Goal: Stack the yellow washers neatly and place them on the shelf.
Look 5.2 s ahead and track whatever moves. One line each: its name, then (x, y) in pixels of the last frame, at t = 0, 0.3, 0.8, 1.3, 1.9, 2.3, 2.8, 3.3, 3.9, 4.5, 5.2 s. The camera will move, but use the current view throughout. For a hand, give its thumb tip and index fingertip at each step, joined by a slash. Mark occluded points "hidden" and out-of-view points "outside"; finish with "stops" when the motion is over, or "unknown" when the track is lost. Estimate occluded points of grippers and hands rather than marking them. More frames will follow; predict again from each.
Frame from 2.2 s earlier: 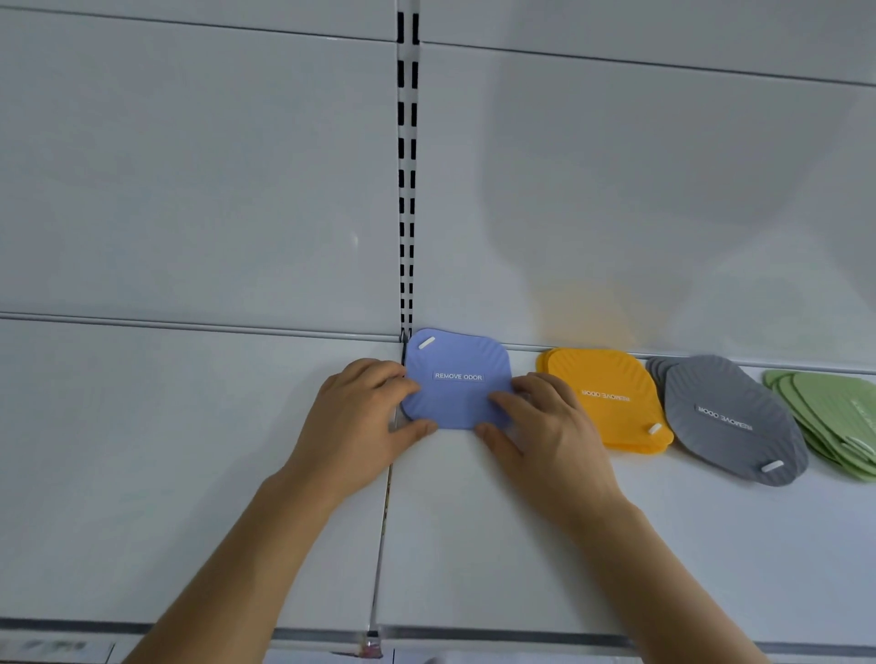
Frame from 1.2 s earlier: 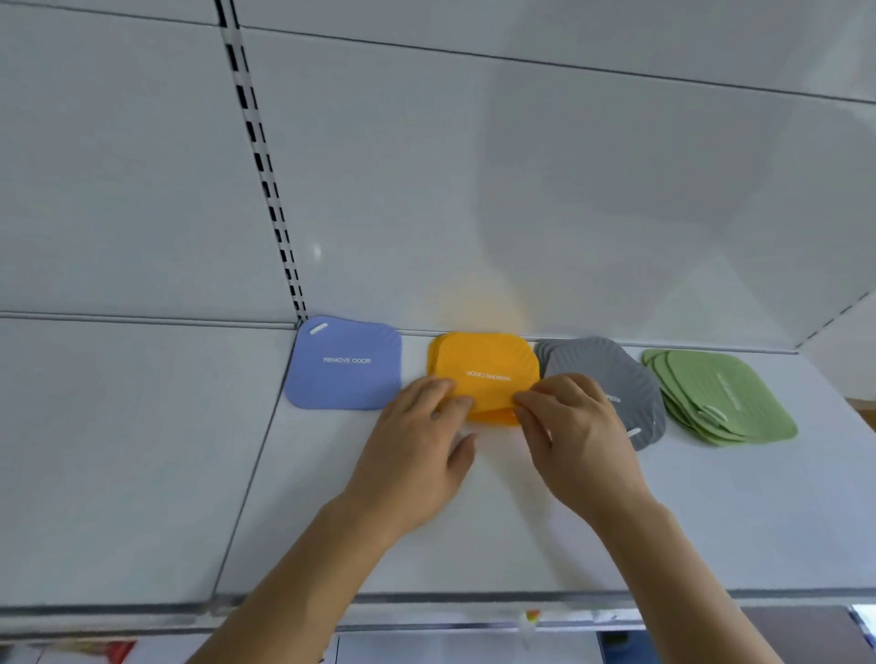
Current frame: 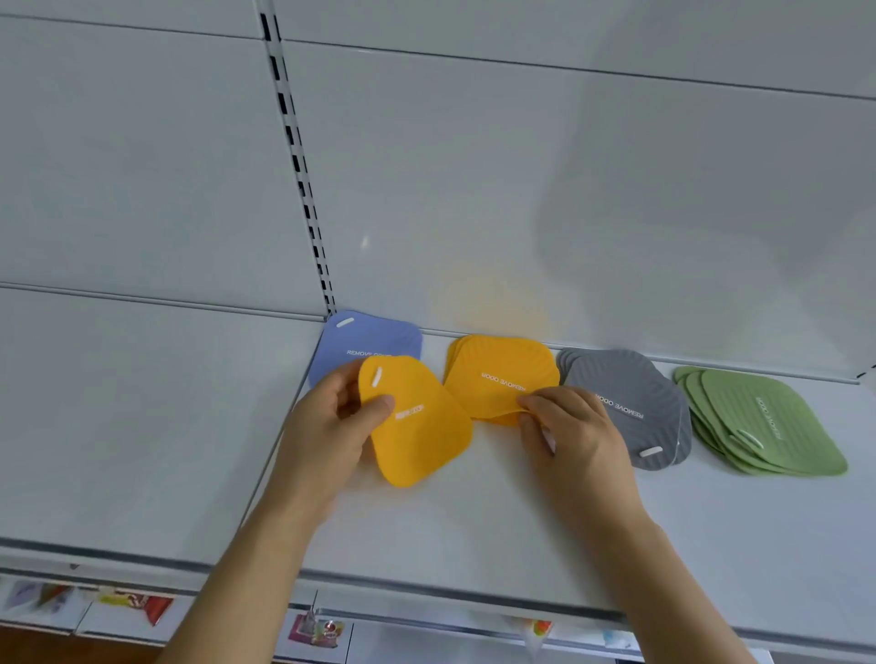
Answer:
yellow silicone pad: (415, 418) (387, 385) (421, 399) (440, 375) (434, 369) (428, 361) hidden hidden hidden hidden hidden
yellow silicone pad: (502, 378) (513, 356) (461, 380) (467, 427) (458, 434) (454, 415) (424, 399) (397, 392) (420, 373) (420, 364) hidden
yellow silicone pad: hidden (517, 372) (517, 372) (517, 372) (517, 372) (517, 372) (517, 372) (505, 353) (426, 420) (428, 415) (386, 390)
left hand: (392, 398)/(388, 367) (346, 354)/(357, 334) (408, 372)/(438, 356) (409, 368)/(439, 359) (386, 366)/(416, 353) (398, 366)/(430, 355) (379, 351)/(404, 345) (341, 350)/(363, 331) (397, 361)/(428, 346) (404, 359)/(426, 346) (345, 351)/(351, 333)
right hand: (534, 420)/(528, 407) (575, 364)/(567, 355) (448, 394)/(445, 355) (475, 372)/(479, 359) (469, 388)/(477, 383) (467, 363)/(476, 363) (539, 381)/(537, 361) (558, 343)/(546, 348) (449, 394)/(442, 367) (464, 355)/(452, 352) (467, 404)/(492, 353)

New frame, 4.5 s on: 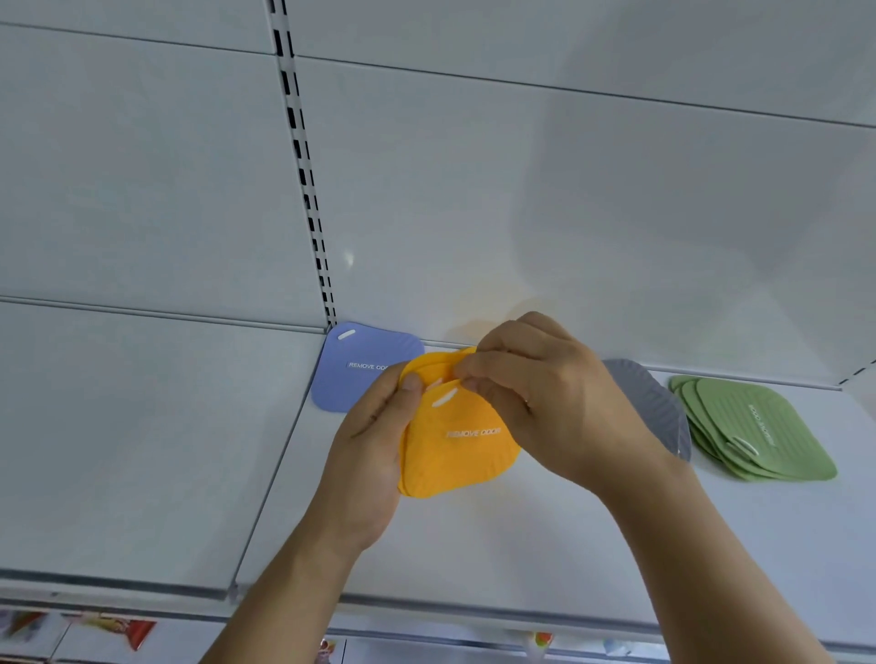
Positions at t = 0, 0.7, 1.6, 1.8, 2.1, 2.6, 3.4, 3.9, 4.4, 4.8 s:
yellow silicone pad: (463, 437) (404, 407) (392, 410) (390, 413) (386, 412) (391, 411) hidden hidden hidden hidden
yellow silicone pad: (500, 397) (500, 397) (504, 394) (503, 396) (502, 393) (505, 397) (473, 404) (467, 417) (427, 407) (419, 402)
left hand: (416, 374)/(436, 360) (354, 366)/(358, 346) (352, 367)/(351, 349) (352, 373)/(355, 356) (350, 368)/(352, 356) (346, 371)/(349, 353) (392, 371)/(410, 349) (418, 381)/(414, 358) (370, 372)/(369, 351) (369, 372)/(371, 348)
right hand: (476, 370)/(463, 366) (472, 415)/(493, 364) (484, 401)/(466, 351) (480, 402)/(453, 357) (481, 401)/(469, 353) (485, 381)/(464, 355) (492, 377)/(483, 358) (467, 394)/(465, 373) (504, 410)/(530, 359) (510, 406)/(524, 368)

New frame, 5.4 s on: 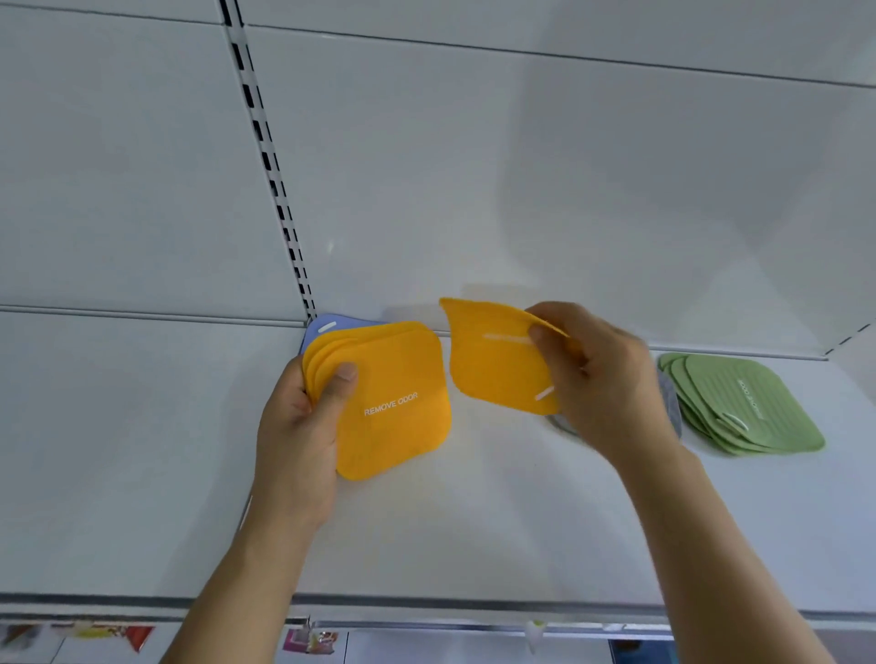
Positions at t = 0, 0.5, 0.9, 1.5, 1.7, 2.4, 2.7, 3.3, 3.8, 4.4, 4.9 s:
yellow silicone pad: (390, 405) (440, 398) (428, 385) (433, 413) (430, 419) hidden hidden hidden hidden hidden hidden
yellow silicone pad: (506, 353) (507, 429) (469, 419) (502, 366) (497, 375) (459, 410) (469, 413) (478, 417) (480, 405) stops
left hand: (346, 367)/(347, 343) (421, 347)/(420, 330) (447, 379)/(430, 342) (402, 389)/(415, 353) (399, 384)/(408, 353) (412, 378)/(429, 350) (450, 403)/(434, 359) (437, 407)/(444, 384) (435, 406)/(442, 395) (441, 414)/(442, 390) (441, 413)/(443, 391)
right hand: (547, 336)/(536, 322) (530, 386)/(477, 360) (472, 385)/(472, 359) (546, 358)/(545, 350) (535, 358)/(530, 350) (480, 385)/(494, 381) (487, 393)/(521, 371) (484, 416)/(510, 393) (491, 416)/(503, 392) (510, 426)/(516, 409) (516, 434)/(516, 411)

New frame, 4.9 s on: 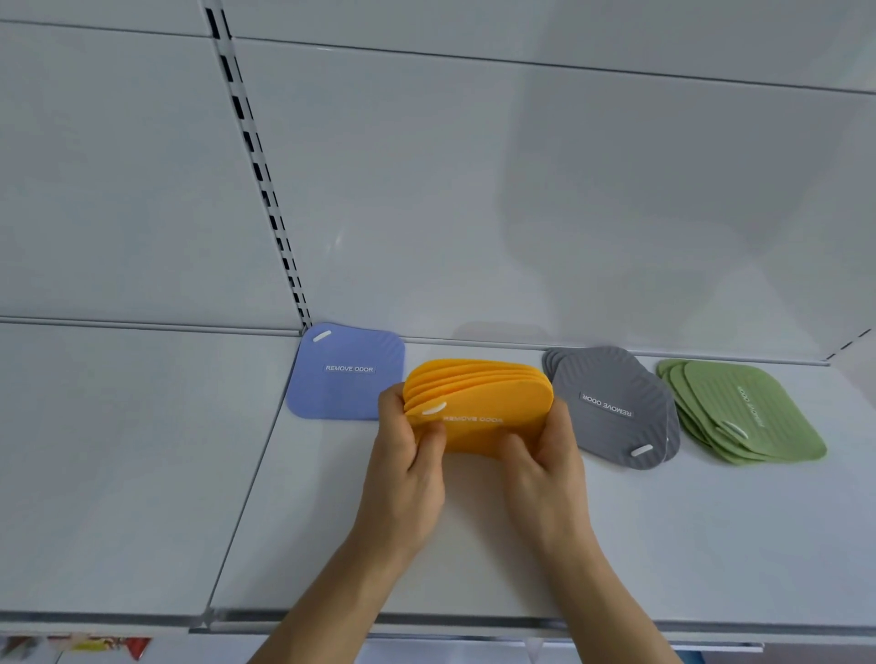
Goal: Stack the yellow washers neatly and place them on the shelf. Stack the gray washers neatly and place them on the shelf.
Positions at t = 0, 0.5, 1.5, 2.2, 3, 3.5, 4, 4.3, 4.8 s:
yellow silicone pad: (478, 416) (477, 405) (478, 403) (466, 372) (463, 373) (464, 372) (471, 370) stops
gray silicone pad: (609, 405) (609, 405) (609, 405) (609, 405) (609, 405) (609, 405) (609, 405) (609, 405) (627, 404)
left hand: (435, 424)/(437, 401) (437, 418)/(440, 391) (428, 400)/(433, 392) (424, 383)/(417, 349) (449, 430)/(429, 395) (445, 419)/(431, 398) (520, 445)/(504, 410) (523, 441)/(504, 420) (636, 432)/(633, 439)
right hand: (512, 444)/(511, 421) (508, 443)/(505, 421) (522, 419)/(509, 399) (508, 397)/(513, 356) (482, 431)/(501, 393) (488, 424)/(502, 393) (573, 440)/(589, 401) (636, 469)/(633, 448) (647, 442)/(634, 451)

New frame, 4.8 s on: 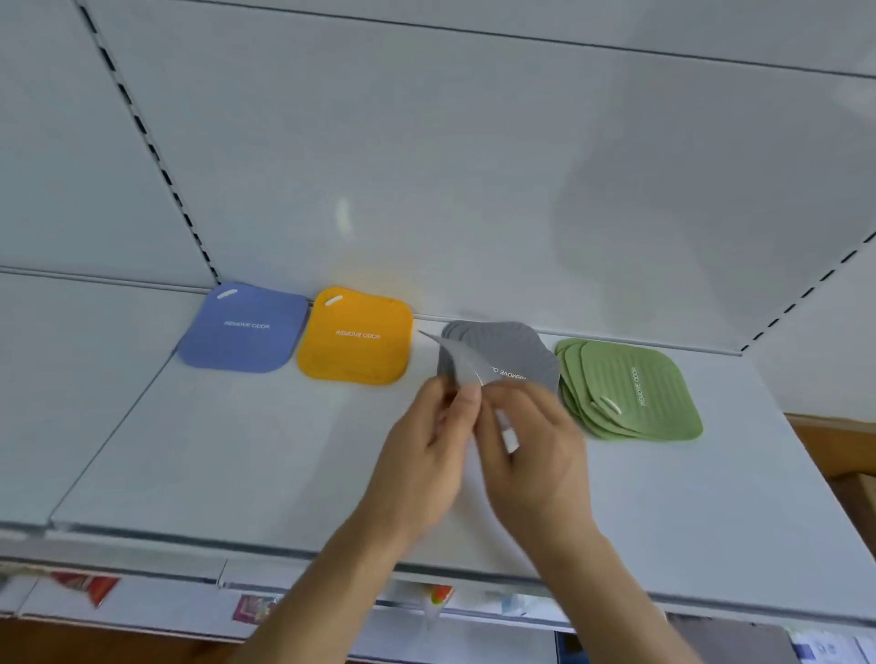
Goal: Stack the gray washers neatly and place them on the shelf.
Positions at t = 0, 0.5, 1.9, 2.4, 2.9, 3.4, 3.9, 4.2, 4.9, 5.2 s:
gray silicone pad: (463, 361) (402, 396) (372, 367) (429, 334) (403, 336) (416, 336) hidden hidden hidden hidden
gray silicone pad: (509, 361) (509, 361) (494, 357) (465, 406) (443, 383) (438, 393) (415, 398) (423, 405) (393, 384) (375, 367)
left hand: (471, 389)/(482, 400) (370, 407)/(378, 370) (338, 333)/(345, 313) (417, 329)/(433, 324) (399, 337)/(411, 329) (412, 343)/(443, 337) (400, 336)/(439, 336) (419, 354)/(443, 351) (369, 336)/(390, 342) (345, 324)/(366, 322)
right hand: (489, 403)/(481, 411) (542, 414)/(532, 396) (543, 386)/(534, 370) (501, 356)/(469, 333) (495, 402)/(511, 379) (452, 363)/(423, 318) (456, 354)/(434, 333) (464, 348)/(460, 328) (520, 384)/(534, 336) (538, 389)/(543, 376)

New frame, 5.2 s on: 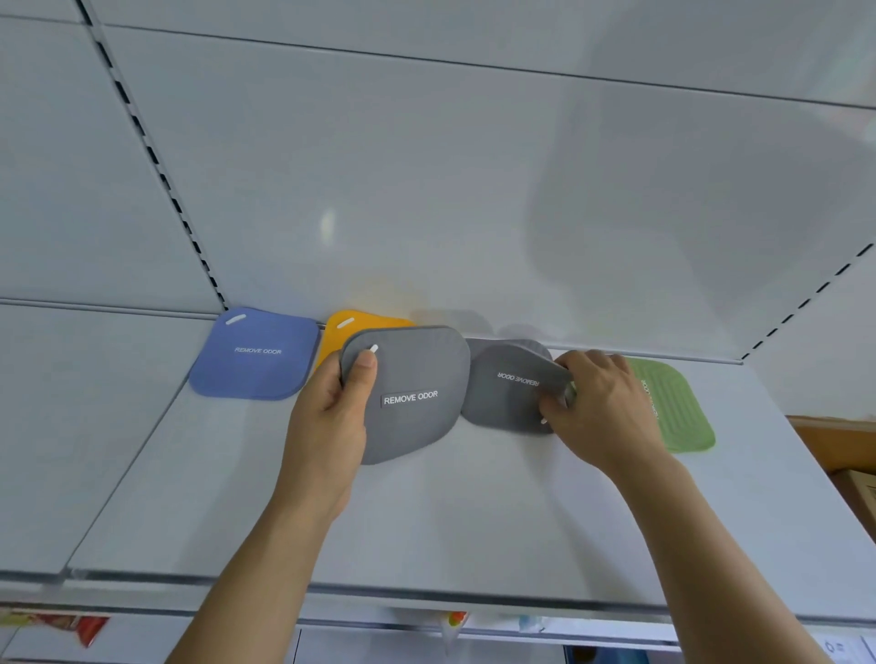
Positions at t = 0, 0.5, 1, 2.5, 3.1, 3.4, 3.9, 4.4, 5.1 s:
gray silicone pad: (408, 396) (404, 382) (449, 360) hidden hidden hidden hidden hidden hidden
gray silicone pad: (517, 383) (542, 415) (479, 444) (486, 420) (424, 401) (421, 395) (424, 385) (449, 348) hidden
gray silicone pad: hidden hidden hidden hidden (513, 381) (518, 374) (589, 318) (474, 424) (478, 436)
left hand: (368, 350)/(388, 347) (367, 337)/(388, 337) (436, 375)/(453, 360) (463, 373)/(475, 365) (397, 358)/(406, 363) (390, 351)/(403, 350) (391, 338)/(406, 336) (434, 361)/(465, 354) (447, 358)/(478, 366)
right hand: (552, 404)/(557, 391) (572, 353)/(551, 345) (486, 403)/(518, 364) (488, 383)/(502, 383) (529, 404)/(545, 370) (534, 396)/(564, 347) (633, 369)/(628, 347) (485, 375)/(473, 372) (493, 377)/(489, 370)

